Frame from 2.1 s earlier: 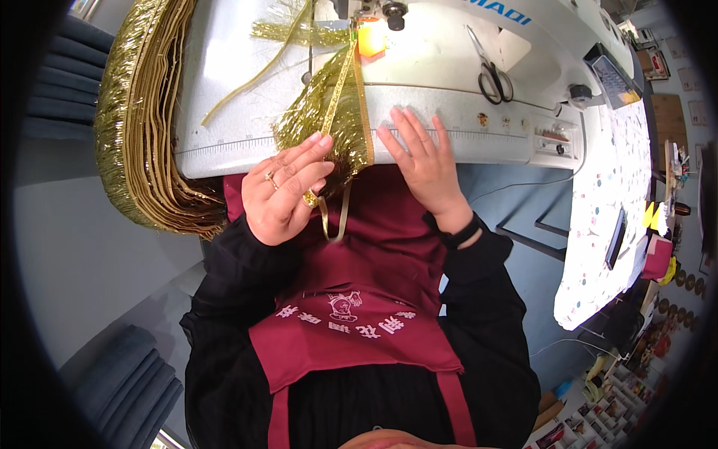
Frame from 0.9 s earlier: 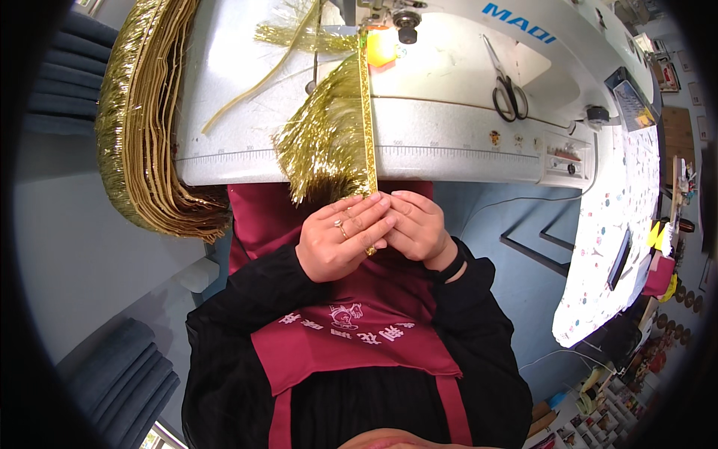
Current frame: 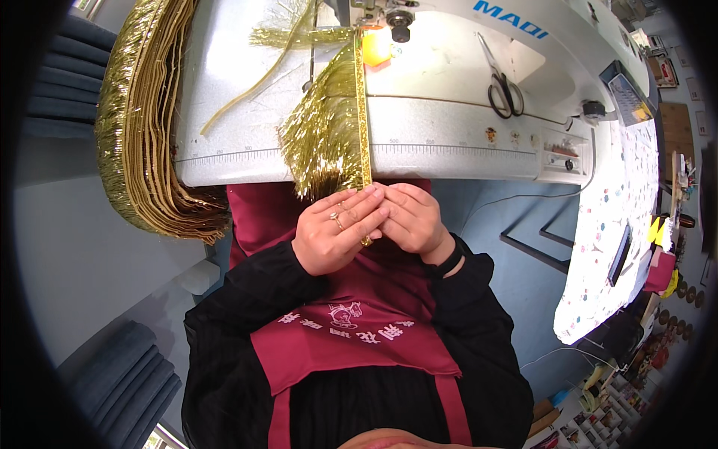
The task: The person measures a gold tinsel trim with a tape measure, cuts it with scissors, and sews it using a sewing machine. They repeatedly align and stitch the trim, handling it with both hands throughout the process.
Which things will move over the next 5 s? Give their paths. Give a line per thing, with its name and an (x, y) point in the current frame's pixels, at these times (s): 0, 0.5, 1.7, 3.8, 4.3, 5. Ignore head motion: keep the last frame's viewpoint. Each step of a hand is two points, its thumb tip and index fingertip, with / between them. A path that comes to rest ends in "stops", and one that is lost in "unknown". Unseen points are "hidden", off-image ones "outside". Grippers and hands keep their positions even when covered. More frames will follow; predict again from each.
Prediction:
gold tinsel fringe trim: (331, 121) (333, 114) (338, 112) (335, 92) (345, 89) (328, 71)
left hand: (373, 228)/(385, 207) (374, 228)/(383, 205) (378, 236)/(386, 207) outside outside outside

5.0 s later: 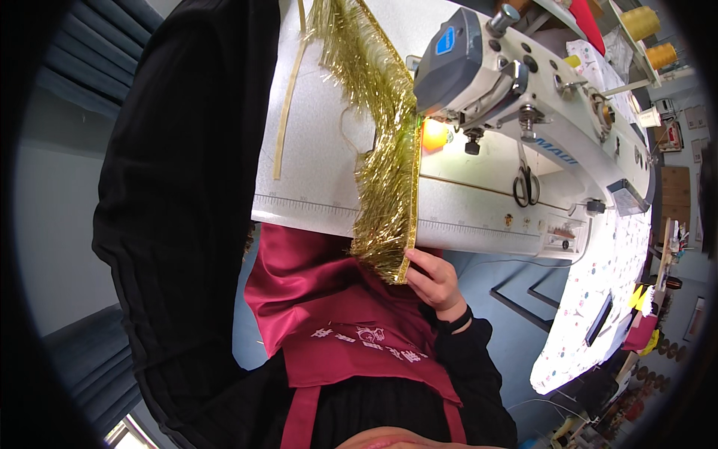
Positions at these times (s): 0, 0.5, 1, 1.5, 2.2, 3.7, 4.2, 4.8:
gold tinsel fringe trim: (393, 146) (391, 144) (387, 180) (371, 165) (377, 150) (374, 176) (381, 163) (382, 156)
narrow gold sequin ribbon: (415, 189) (414, 190) (412, 189) (411, 185) (409, 186) (408, 198) stops
left hand: outside outside (401, 156)/(396, 95) (355, 57)/(363, 36) (295, 103)/(324, 93) (402, 313)/(410, 294) stops

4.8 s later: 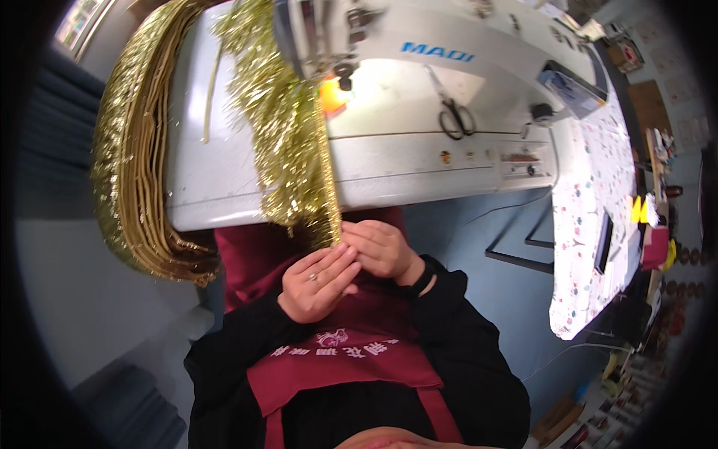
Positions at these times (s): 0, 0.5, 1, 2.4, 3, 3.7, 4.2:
gold tinsel fringe trim: (292, 135) (297, 151) (303, 154) (310, 134) (299, 185) (270, 125) (272, 116)
narrow gold sequin ribbon: (328, 166) (328, 166) (328, 166) (341, 163) (337, 167) (299, 141) (310, 135)
left hand: (355, 284)/(356, 263) (359, 288)/(357, 265) (358, 286)/(356, 261) (262, 20)/(271, 2) (276, 182)/(305, 146) (283, 213)/(293, 194) (296, 213)/(303, 200)
right hand: (352, 254)/(346, 245) (353, 254)/(347, 246) (353, 254)/(346, 245) (348, 255)/(338, 249) (336, 251)/(330, 245) (308, 234)/(306, 222) (251, 161)/(270, 129)

